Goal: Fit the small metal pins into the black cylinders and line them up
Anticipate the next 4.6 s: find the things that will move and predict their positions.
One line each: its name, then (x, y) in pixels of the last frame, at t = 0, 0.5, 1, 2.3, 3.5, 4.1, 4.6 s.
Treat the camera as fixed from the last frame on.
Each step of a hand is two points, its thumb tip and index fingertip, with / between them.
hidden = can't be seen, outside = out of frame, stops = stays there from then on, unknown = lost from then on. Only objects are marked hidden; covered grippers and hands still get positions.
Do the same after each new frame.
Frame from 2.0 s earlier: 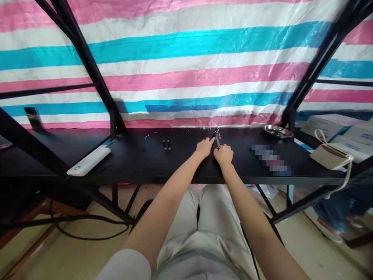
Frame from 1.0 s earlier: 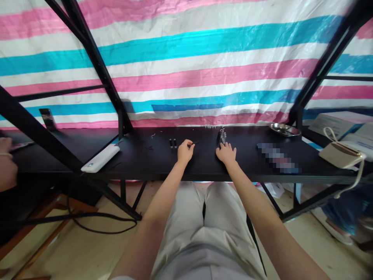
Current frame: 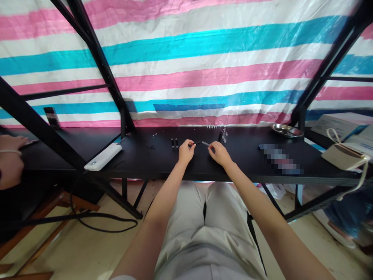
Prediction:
black cylinder: (192, 145) (192, 145) (193, 145) (199, 146) (190, 140) (181, 142) (182, 143)
small silvery pin: (206, 145) (206, 145) (206, 145) (207, 146) (190, 144) hidden hidden
left hand: (194, 145)/(194, 144) (194, 145)/(194, 143) (193, 146)/(194, 143) (200, 147)/(199, 146) (193, 144)/(191, 145) (183, 146)/(181, 147) (185, 147)/(182, 149)
right hand: (210, 148)/(209, 149) (209, 148)/(208, 150) (210, 148)/(209, 150) (210, 145)/(210, 145) (207, 150)/(205, 148) (208, 151)/(206, 151) (224, 148)/(223, 146)

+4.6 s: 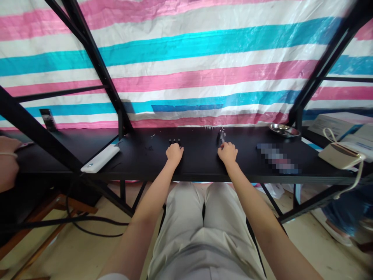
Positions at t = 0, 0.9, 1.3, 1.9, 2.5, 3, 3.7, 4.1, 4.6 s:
black cylinder: hidden hidden (212, 139) (197, 145) (195, 145) (194, 144) (194, 143) (196, 143) (200, 144)
left hand: (183, 148)/(180, 150) (218, 145)/(221, 137) (212, 139)/(214, 138) (199, 145)/(199, 144) (197, 145)/(197, 143) (196, 144)/(196, 142) (196, 143)/(196, 141) (198, 142)/(197, 141) (201, 144)/(199, 143)
right hand: (222, 148)/(221, 146) (218, 146)/(221, 142) (218, 145)/(221, 141) (217, 145)/(221, 141) (214, 148)/(214, 141) (215, 142)/(213, 142) (214, 143)/(212, 143) (212, 144)/(211, 144) (211, 144)/(210, 145)

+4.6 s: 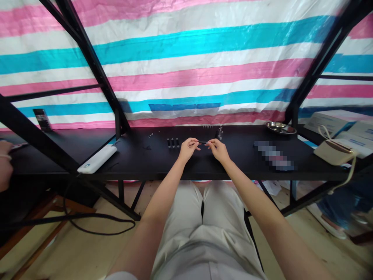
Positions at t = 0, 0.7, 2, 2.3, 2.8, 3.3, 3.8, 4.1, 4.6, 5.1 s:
black cylinder: (198, 143) (199, 145) (192, 141) (185, 141) (184, 142) stops
small silvery pin: (205, 143) (205, 146) hidden hidden hidden hidden hidden (182, 145) stops
left hand: (199, 143)/(197, 142) (199, 144)/(198, 143) (192, 145)/(191, 145) (186, 146)/(184, 146) (185, 145)/(184, 146) (184, 145)/(183, 147) (187, 146)/(185, 148) (194, 149)/(193, 151) stops
right hand: (209, 143)/(208, 144) (208, 144)/(207, 146) (203, 151)/(200, 146) (204, 151)/(200, 146) (204, 151)/(201, 147) (204, 151)/(201, 148) (217, 139)/(216, 138) (221, 133)/(225, 132) (220, 132)/(220, 131) (217, 137)/(215, 135)

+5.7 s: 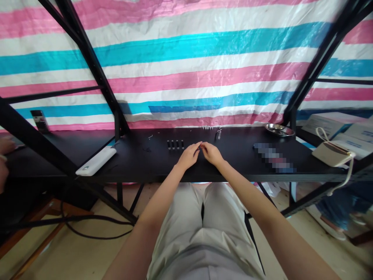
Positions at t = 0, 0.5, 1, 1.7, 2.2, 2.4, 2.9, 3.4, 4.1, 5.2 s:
black cylinder: (200, 146) (193, 147) (191, 145) (195, 147) (197, 151) (197, 150) (197, 147) (188, 143) stops
small silvery pin: hidden (201, 147) (201, 145) (202, 147) (202, 151) (202, 151) (194, 149) (188, 147) hidden hidden
left hand: (198, 151)/(202, 143) (195, 149)/(195, 146) (192, 146)/(192, 145) (196, 149)/(196, 148) (200, 152)/(199, 151) (199, 152)/(199, 150) (195, 148)/(194, 146) (182, 142)/(183, 148) (185, 144)/(184, 152) (188, 146)/(186, 153)
right hand: (203, 148)/(200, 147) (202, 150)/(199, 148) (203, 146)/(201, 144) (205, 151)/(203, 143) (203, 155)/(198, 143) (203, 153)/(199, 142) (199, 149)/(199, 149) (188, 147)/(188, 147) (188, 151)/(191, 147) (211, 139)/(213, 139)

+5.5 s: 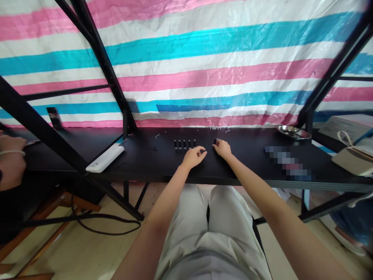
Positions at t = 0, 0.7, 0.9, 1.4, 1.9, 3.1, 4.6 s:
black cylinder: (215, 142) (206, 152) (199, 149) (199, 148) (201, 149) (200, 143) (201, 143)
small silvery pin: (217, 142) (213, 146) (212, 147) (210, 146) (210, 148) hidden (201, 148)
left hand: (205, 153)/(205, 151) (203, 153)/(206, 150) (200, 149)/(201, 147) (200, 148)/(200, 146) (203, 150)/(202, 148) (193, 144)/(195, 146) (212, 161)/(215, 155)
right hand: (214, 145)/(216, 146) (207, 153)/(208, 153) (209, 150)/(209, 150) (212, 149)/(211, 148) (211, 150)/(210, 146) (199, 148)/(200, 149) unknown

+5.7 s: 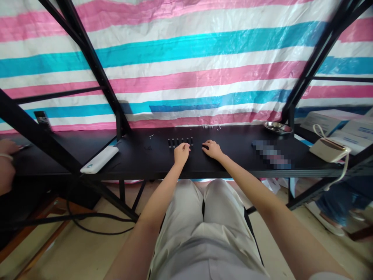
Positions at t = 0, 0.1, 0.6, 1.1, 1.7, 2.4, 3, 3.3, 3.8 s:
black cylinder: (192, 141) (192, 141) (191, 142) (199, 145) (197, 144) (195, 144) (191, 142) (191, 144) (195, 145)
small silvery pin: (192, 145) (192, 145) hidden hidden (202, 142) (204, 142) (198, 145) (203, 141) (200, 144)
left hand: (187, 145)/(191, 147) (186, 145)/(190, 147) (189, 146)/(191, 149) (199, 144)/(200, 143) (198, 143)/(198, 143) (197, 144)/(197, 143) (194, 141)/(194, 142) (196, 143)/(194, 142) (198, 147)/(198, 146)
right hand: (202, 148)/(202, 145) (198, 148)/(198, 144) (192, 146)/(192, 145) (200, 148)/(198, 148) (205, 142)/(202, 142) (205, 140)/(203, 142) (200, 148)/(200, 148) (206, 144)/(204, 143) (201, 147)/(198, 147)

